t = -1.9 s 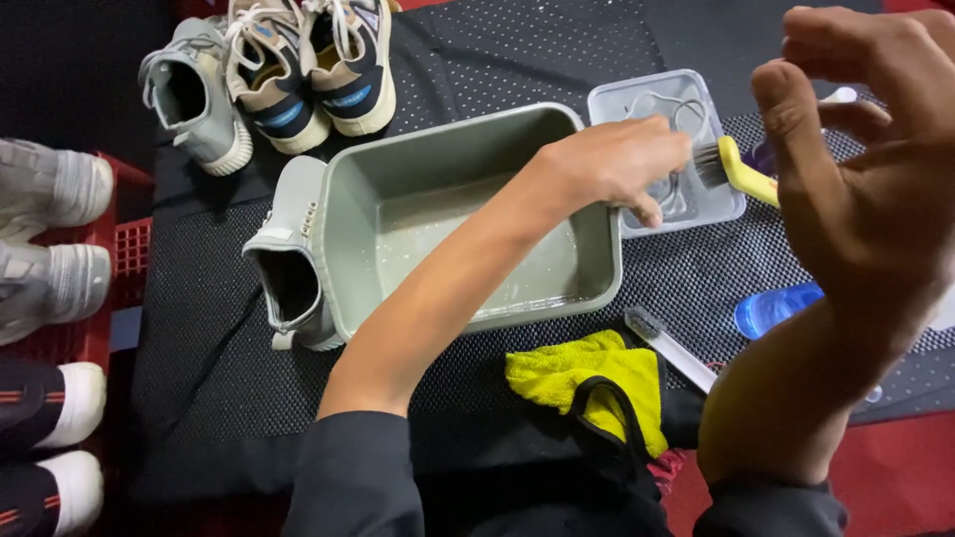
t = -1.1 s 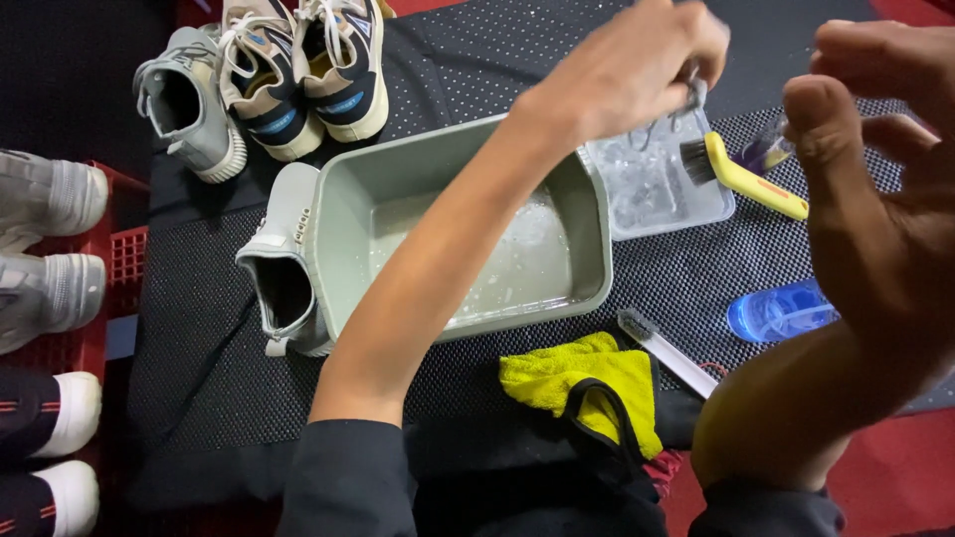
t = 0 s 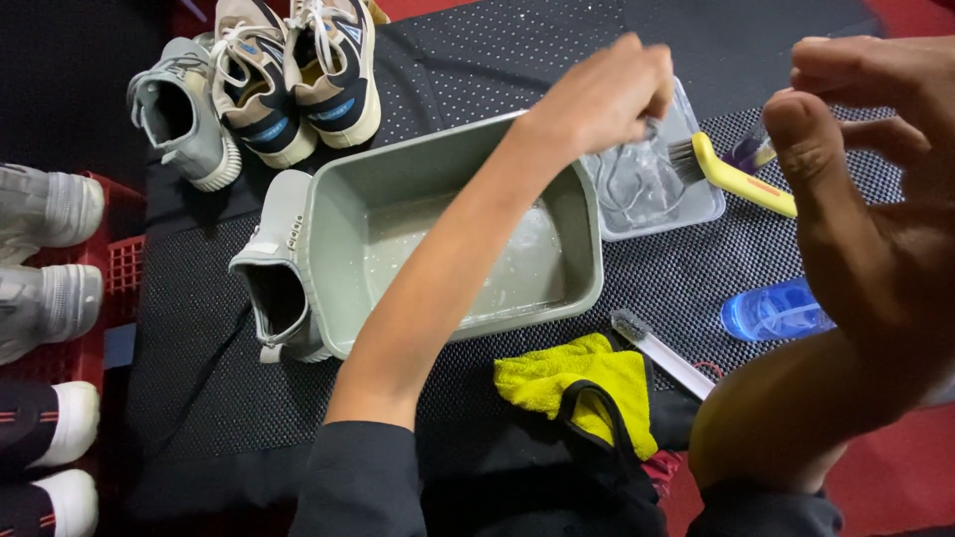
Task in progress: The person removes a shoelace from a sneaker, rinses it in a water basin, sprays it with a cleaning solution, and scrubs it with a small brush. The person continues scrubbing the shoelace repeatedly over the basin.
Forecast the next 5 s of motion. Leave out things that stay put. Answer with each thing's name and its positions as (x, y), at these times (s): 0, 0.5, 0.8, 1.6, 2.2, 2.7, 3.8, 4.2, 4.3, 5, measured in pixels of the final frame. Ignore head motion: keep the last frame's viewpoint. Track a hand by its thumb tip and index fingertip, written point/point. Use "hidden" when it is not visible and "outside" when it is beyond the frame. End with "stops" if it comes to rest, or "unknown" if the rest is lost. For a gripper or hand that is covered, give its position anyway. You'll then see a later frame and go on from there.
gray shoelace: (642, 161) (655, 58) (515, 115) (461, 238) (479, 235) (519, 253) (491, 193) (468, 214) (444, 220) (400, 241)
left hand: (640, 136)/(647, 128) outside/(661, 5) (478, 82)/(483, 62) (467, 204)/(460, 194) (496, 249)/(505, 198) (517, 227)/(524, 223) (523, 209)/(498, 179) (414, 151)/(480, 164) (418, 155)/(482, 197) (382, 153)/(405, 212)
right hand: (783, 103)/(812, 59) (803, 100)/(827, 54) (796, 101)/(816, 61) (482, 221)/(491, 209) (529, 224)/(522, 201) (561, 251)/(571, 218) (509, 240)/(506, 164) (487, 217)/(479, 179) (470, 217)/(459, 185) (497, 335)/(486, 265)

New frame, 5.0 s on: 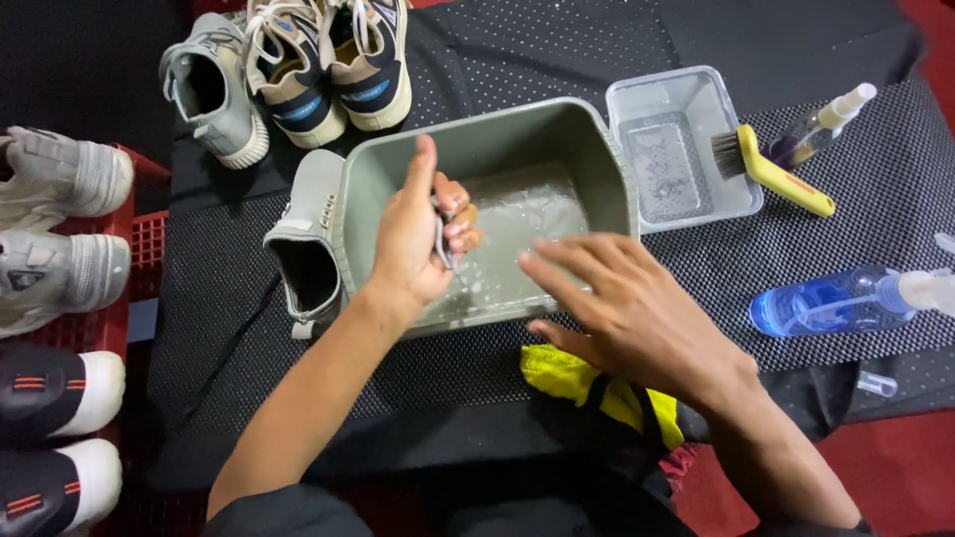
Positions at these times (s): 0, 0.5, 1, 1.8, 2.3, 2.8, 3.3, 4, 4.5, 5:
gray shoelace: (442, 231) (462, 226) (457, 225) (484, 212) (525, 247) (533, 256) (511, 199) (516, 216) (518, 227) (532, 246)
green plastic basin: (489, 218) (512, 250) stops
blue trigger spray bottle: (854, 300) (854, 300) (854, 300) (700, 359) (616, 334) (626, 335) (663, 373) (640, 371) (636, 360) (652, 354)
left hand: (424, 141)/(445, 202) (418, 147)/(454, 195) (436, 140)/(447, 227) (481, 155)/(496, 219) (529, 182)/(543, 226) (546, 188)/(557, 238) (515, 168)/(508, 223) (513, 153)/(522, 254) (510, 157)/(536, 192) (535, 167)/(565, 232)
right hand: (531, 331)/(523, 259) (599, 365)/(560, 338) (844, 297)/(896, 359) (652, 385)/(675, 278) (578, 360)/(562, 275) (581, 361)/(579, 284) (614, 400)/(617, 301) (590, 399)/(587, 294) (587, 383)/(587, 286) (597, 371)/(602, 310)

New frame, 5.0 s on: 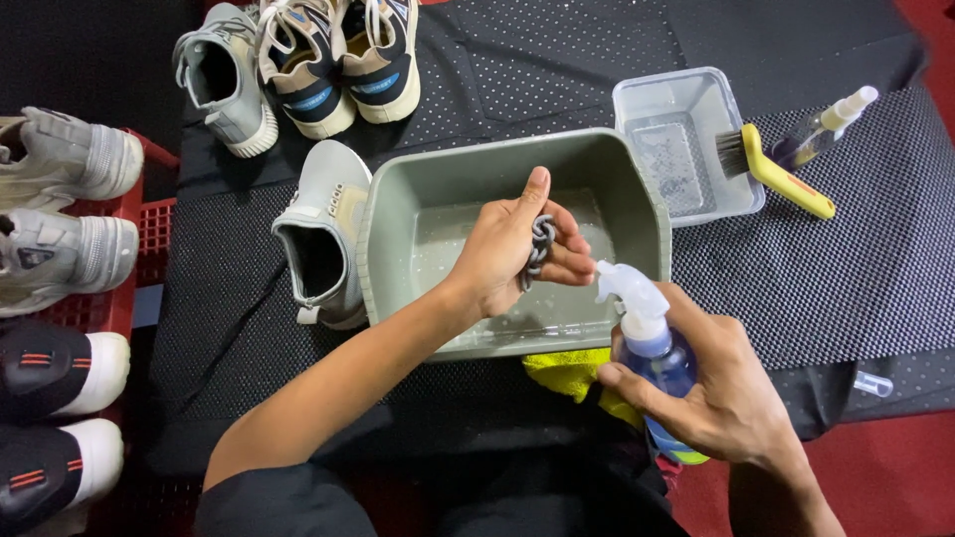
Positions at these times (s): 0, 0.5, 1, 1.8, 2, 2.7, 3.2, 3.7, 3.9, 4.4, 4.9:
gray shoelace: (539, 246) (528, 262) (511, 234) (484, 189) (490, 195) (574, 238) (482, 242) (494, 263) (502, 267) (502, 246) (517, 253)
blue trigger spray bottle: (655, 355) (671, 372) (856, 324) (835, 296) stops
small white brush: hidden hidden (709, 363) (709, 363) (709, 363) (709, 363) (709, 363) (685, 350) (683, 357) (712, 361) (666, 320)
left hand: (543, 168)/(572, 234) (555, 175)/(540, 231) (537, 175)/(554, 200) (500, 171)/(524, 151) (480, 167)/(525, 136) (544, 247)/(565, 199) (501, 216)/(508, 194) (501, 212)/(513, 181) (513, 242)/(522, 234) (497, 292)/(491, 291) (508, 215)/(524, 227)
right hand: (600, 370)/(607, 311) (618, 389)/(631, 294) (808, 275)/(850, 279) (899, 323)/outside (880, 385)/(923, 402) (611, 251)/(614, 236) (679, 354)/(677, 332) (676, 384)/(682, 345) (681, 378)/(682, 342) (729, 403)/(731, 365) (668, 354)/(659, 290)

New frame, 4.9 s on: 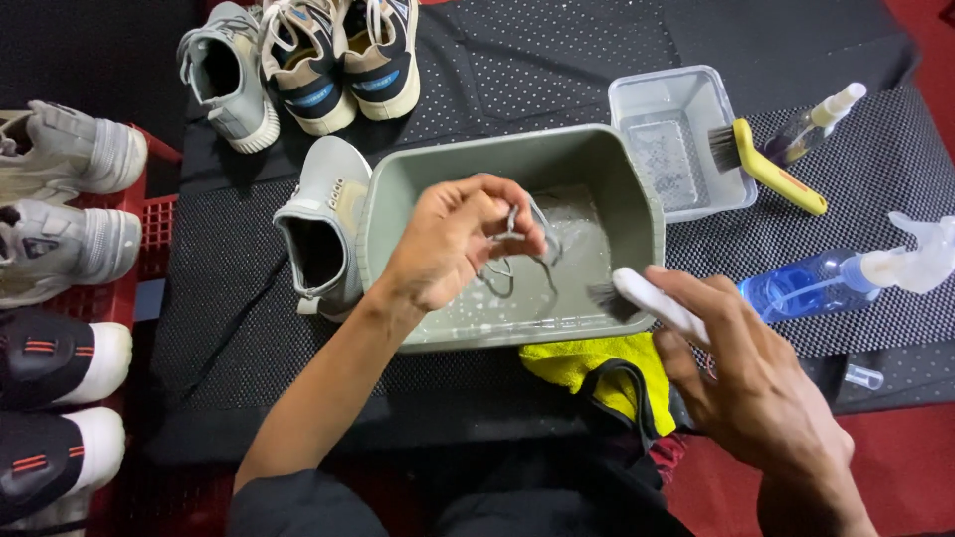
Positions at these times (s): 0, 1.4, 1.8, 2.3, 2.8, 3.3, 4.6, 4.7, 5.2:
gray shoelace: (519, 242) (505, 234) (499, 232) (498, 246) (508, 231) (499, 262) (503, 233) stops
small white brush: (664, 309) (542, 272) (544, 259) (550, 221) (542, 261) (537, 239) (534, 277) (552, 260) (533, 269)
left hand: (510, 205)/(525, 217) (486, 191)/(524, 177) (480, 197)/(522, 189) (471, 203)/(515, 188) (489, 197)/(540, 188) (481, 204)/(529, 189) (477, 200)/(526, 187) (477, 200)/(527, 187) (481, 204)/(529, 195)
right hand: (667, 342)/(658, 279) (560, 285)/(537, 256) (559, 268)/(539, 241) (557, 247)/(547, 220) (552, 271)/(543, 246) (552, 265)/(540, 234) (556, 278)/(531, 265) (566, 273)/(542, 254) (560, 274)/(531, 259)

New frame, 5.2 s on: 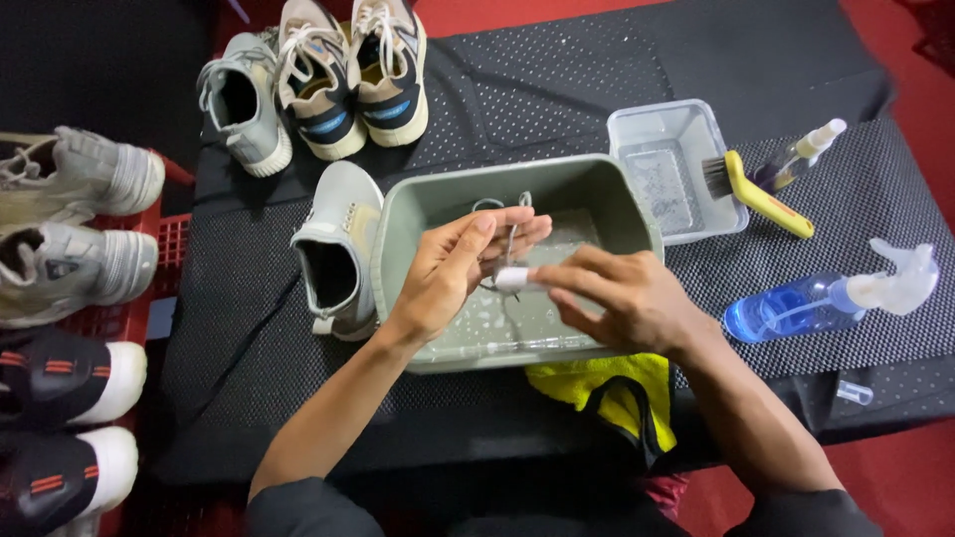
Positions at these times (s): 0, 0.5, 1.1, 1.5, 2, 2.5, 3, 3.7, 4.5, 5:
gray shoelace: (510, 243) (516, 258) (510, 258) (514, 261) (513, 249) (511, 253) (509, 249) (507, 247) (513, 262) (504, 247)
small white brush: (537, 280) (563, 256) (555, 271) (553, 264) (537, 292) (544, 275) (538, 272) (533, 281) (554, 255) (534, 283)
left hand: (489, 219)/(533, 211) (493, 219)/(537, 209) (494, 222)/(538, 212) (497, 224)/(541, 212) (498, 224)/(542, 216) (498, 226)/(539, 221) (494, 220)/(535, 215) (484, 207)/(529, 200) (496, 214)/(537, 207) (481, 207)/(524, 193)
right hand: (563, 285)/(535, 271) (574, 275)/(553, 252) (569, 284)/(545, 267) (567, 281)/(544, 262) (560, 293)/(531, 283) (565, 287)/(538, 271) (561, 282)/(536, 267) (556, 283)/(525, 271) (566, 271)/(540, 254) (554, 282)/(525, 270)

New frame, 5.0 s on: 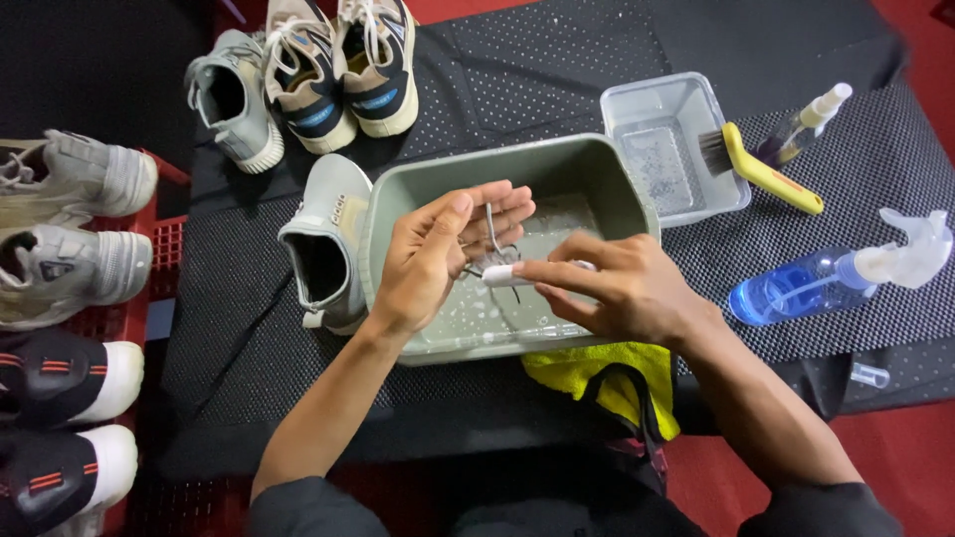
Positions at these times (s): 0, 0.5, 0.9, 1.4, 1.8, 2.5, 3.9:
gray shoelace: (492, 239) (495, 252) (492, 236) (506, 249) (504, 234) (502, 237) (502, 255)
small white brush: (525, 274) (537, 246) (526, 271) (557, 242) (536, 254) (533, 259) (553, 242)
left hand: (466, 198)/(512, 182) (481, 207)/(523, 191) stops
right hand: (546, 273)/(516, 261) (552, 261)/(525, 243) (547, 272)/(517, 258) (561, 258)/(545, 237) (551, 267)/(526, 251) (551, 266)/(528, 250) (558, 256)/(536, 237)

